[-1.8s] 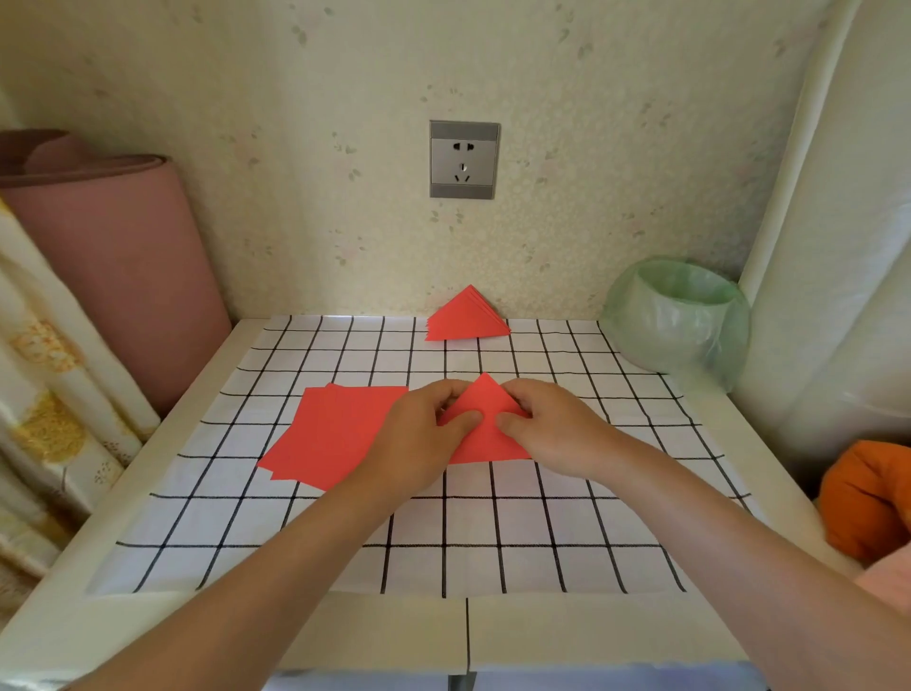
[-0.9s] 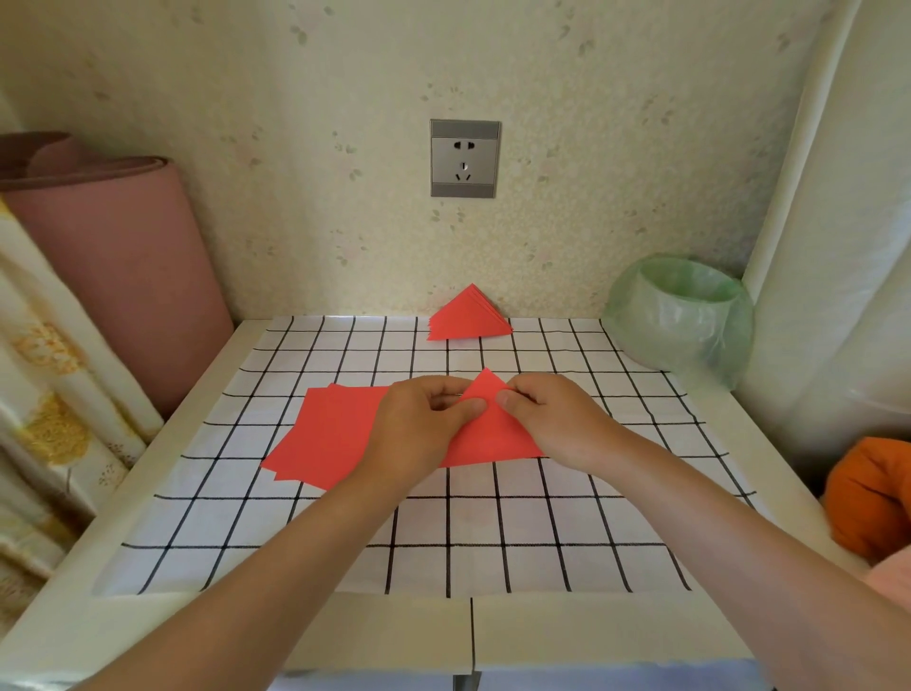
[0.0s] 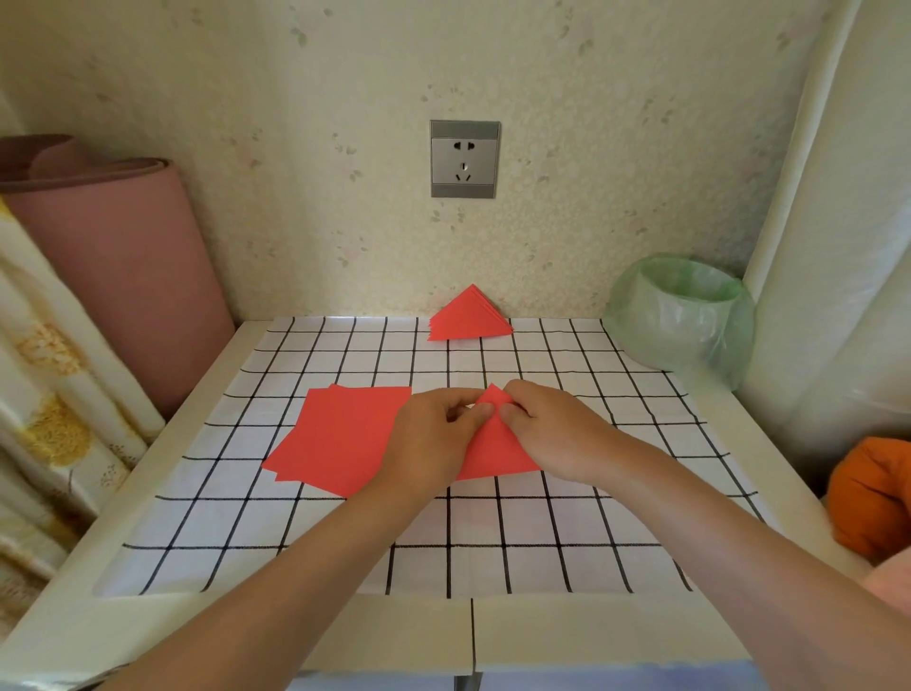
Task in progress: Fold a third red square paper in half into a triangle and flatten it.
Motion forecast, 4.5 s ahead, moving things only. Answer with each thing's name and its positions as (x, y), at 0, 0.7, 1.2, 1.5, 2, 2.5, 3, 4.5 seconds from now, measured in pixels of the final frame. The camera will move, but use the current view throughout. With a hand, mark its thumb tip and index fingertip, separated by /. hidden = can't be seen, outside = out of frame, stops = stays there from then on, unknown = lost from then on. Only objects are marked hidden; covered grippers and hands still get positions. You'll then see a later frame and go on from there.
red square paper: (492, 445) (495, 443) (496, 445) (501, 443) (499, 445) (503, 459) (506, 478) (507, 487)
left hand: (488, 401)/(502, 397) (490, 403)/(505, 389) (494, 403)/(514, 398) (492, 408)/(506, 392) (495, 412)/(509, 403) (496, 416)/(508, 427) (490, 449)/(499, 441) (485, 523)/(498, 532)
right hand: (502, 401)/(517, 423) (500, 398)/(517, 425) (506, 404)/(522, 427) (532, 379)/(508, 402) (501, 401)/(492, 407) (508, 411)/(528, 439) (506, 441)/(504, 448) (512, 455)/(515, 469)

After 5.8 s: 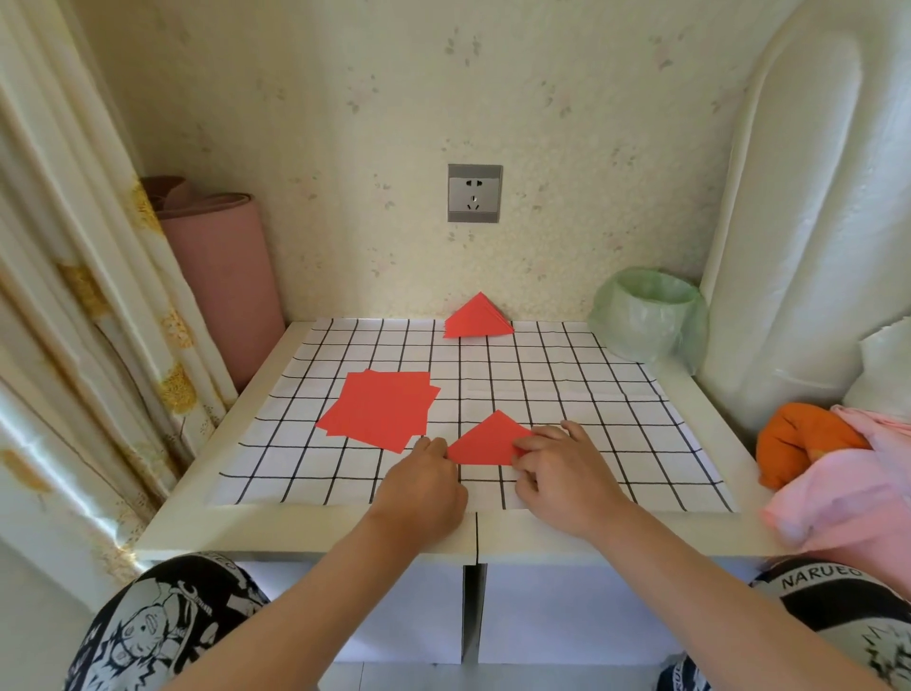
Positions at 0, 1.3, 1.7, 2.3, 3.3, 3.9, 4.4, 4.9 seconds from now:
red square paper: (494, 443) (504, 441) (507, 442) (510, 439) (490, 425) (444, 391) (472, 412) (476, 393)
left hand: (451, 472)/(448, 479) (551, 506)/(541, 453) (547, 485)/(537, 454) (514, 454)/(516, 430) (493, 390)/(492, 398) (438, 363)/(440, 369) (482, 381)/(486, 384) (445, 383)/(449, 389)
right hand: (525, 470)/(525, 484) (558, 470)/(544, 463) (594, 464)/(593, 485) (529, 465)/(525, 454) (501, 398)/(501, 401) (540, 376)/(541, 380) (487, 389)/(487, 397) (508, 370)/(505, 380)

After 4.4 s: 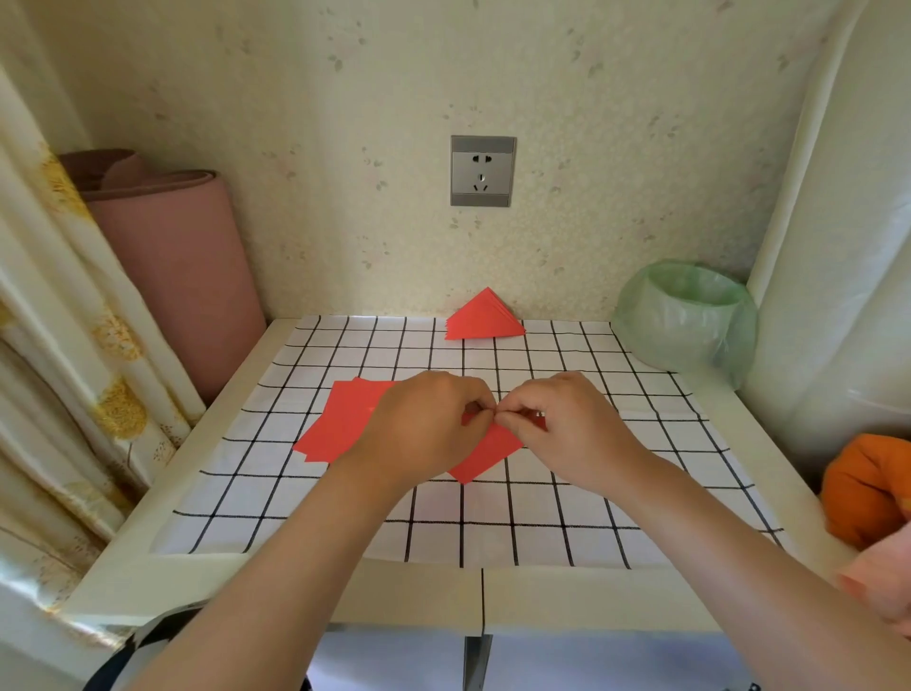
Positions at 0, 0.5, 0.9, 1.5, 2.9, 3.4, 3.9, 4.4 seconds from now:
red square paper: (478, 445) (484, 421) (512, 399) (494, 433) (497, 402) (511, 412) (525, 428) (515, 452)
left hand: (490, 406)/(496, 409) (445, 408)/(450, 417) (386, 383)/(394, 392) (479, 402)/(485, 404) (493, 386)/(501, 388) (483, 386)/(488, 370) (470, 418)/(484, 394) (477, 432)/(482, 426)
right hand: (497, 415)/(496, 425) (524, 391)/(519, 404) (553, 376)/(542, 383) (534, 382)/(534, 334) (515, 391)/(510, 388) (528, 401)/(522, 407) (535, 413)/(527, 416) (523, 436)/(521, 443)

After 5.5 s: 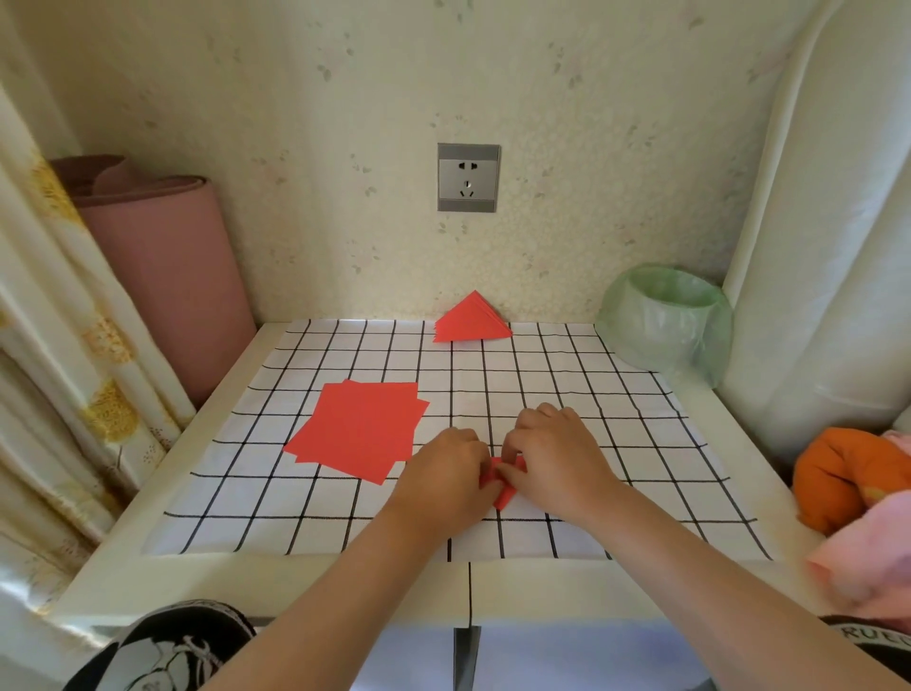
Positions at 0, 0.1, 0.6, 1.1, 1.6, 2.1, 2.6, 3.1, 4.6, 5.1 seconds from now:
red square paper: (503, 477) (503, 478) (513, 471) (512, 469) (510, 470) (502, 476) (497, 476) (501, 473) (500, 467) (475, 454)
left hand: (499, 475)/(484, 479) (501, 475)/(484, 476) (510, 482)/(512, 486) (536, 512)/(531, 482) (538, 511)/(533, 482) (505, 521)/(505, 531) (496, 511)/(506, 460) (500, 495)/(497, 466) (493, 428)/(489, 440) (463, 418)/(461, 431)
right hand: (492, 464)/(505, 464) (502, 472)/(512, 477) (547, 502)/(515, 493) (559, 487)/(542, 480) (557, 486)/(536, 479) (553, 486)/(535, 485) (540, 476)/(534, 479) (510, 498)/(499, 465) (505, 431)/(499, 441) (510, 429)/(501, 441)

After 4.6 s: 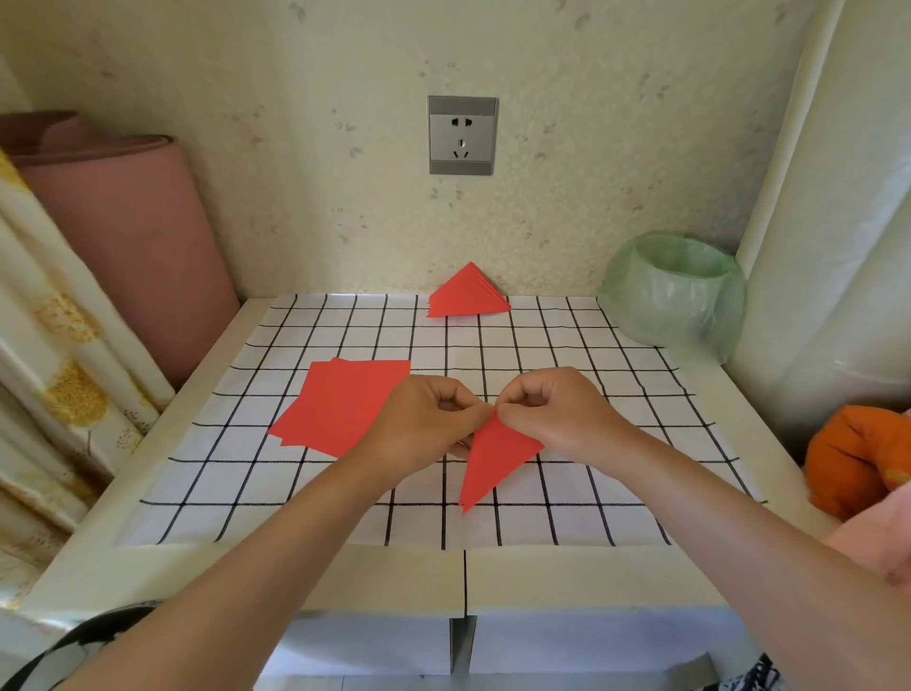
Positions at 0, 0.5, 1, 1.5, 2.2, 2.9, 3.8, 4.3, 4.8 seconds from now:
red square paper: (497, 450) (470, 437) (451, 426) (475, 423) (480, 442) (430, 403) (482, 437) (513, 394) (482, 389)
left hand: (490, 410)/(485, 421) (457, 399)/(454, 413) (432, 388)/(431, 402) (472, 422)/(469, 432) (469, 400)/(471, 414) (410, 369)/(409, 384) (466, 396)/(470, 409) (437, 415)/(439, 423) (450, 380)/(461, 379)
right hand: (503, 413)/(495, 423) (507, 410)/(498, 423) (521, 386)/(509, 393) (488, 392)/(485, 396) (488, 405)/(480, 415) (520, 391)/(513, 399) (475, 389)/(469, 392) (518, 348)/(511, 347) (485, 356)/(480, 348)

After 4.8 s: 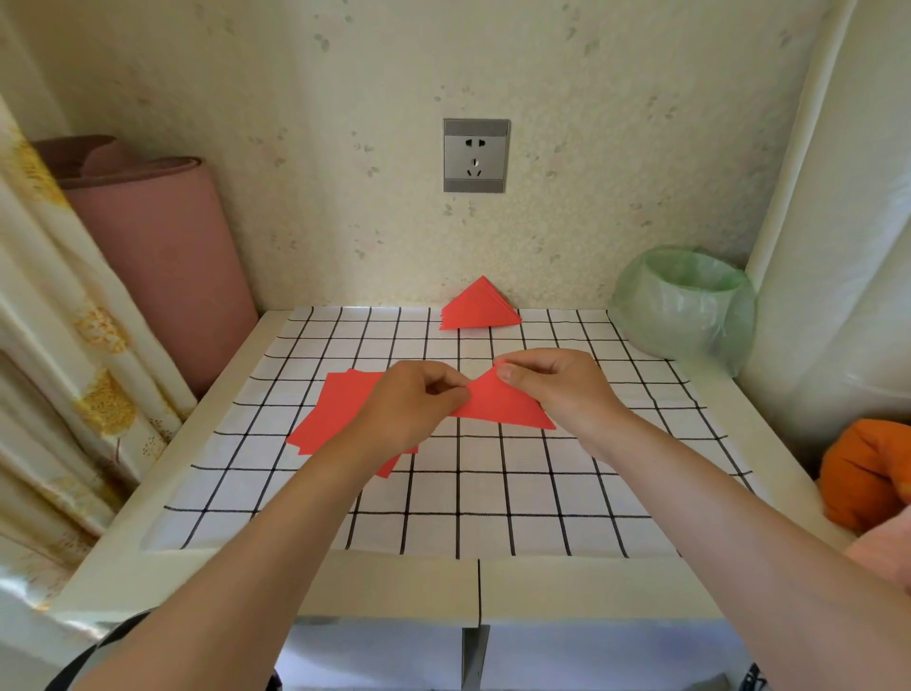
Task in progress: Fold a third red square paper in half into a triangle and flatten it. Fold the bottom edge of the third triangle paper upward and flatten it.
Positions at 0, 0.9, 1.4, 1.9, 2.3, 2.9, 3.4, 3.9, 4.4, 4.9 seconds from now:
red square paper: (495, 400) (474, 314) stops
red square paper: (346, 409) (346, 409) (346, 409) (346, 409) (346, 409) (349, 435) (386, 428) (500, 454) (517, 456) (506, 427)
left hand: (464, 391)/(475, 390) (440, 329)/(445, 325) (445, 319)/(439, 318) (437, 331)/(430, 315) (380, 406)/(387, 385) (369, 462)/(363, 407) (391, 442)/(420, 405) (491, 467)/(501, 477) (514, 472)/(500, 475) (506, 419)/(510, 416)
right hand: (498, 368)/(494, 360) (497, 324)/(498, 324) (499, 320)/(510, 311) (481, 335)/(489, 315) (392, 424)/(389, 394) (369, 470)/(373, 411) (443, 418)/(427, 408) (546, 415)/(513, 408) (507, 423)/(510, 408) (508, 403)/(497, 377)

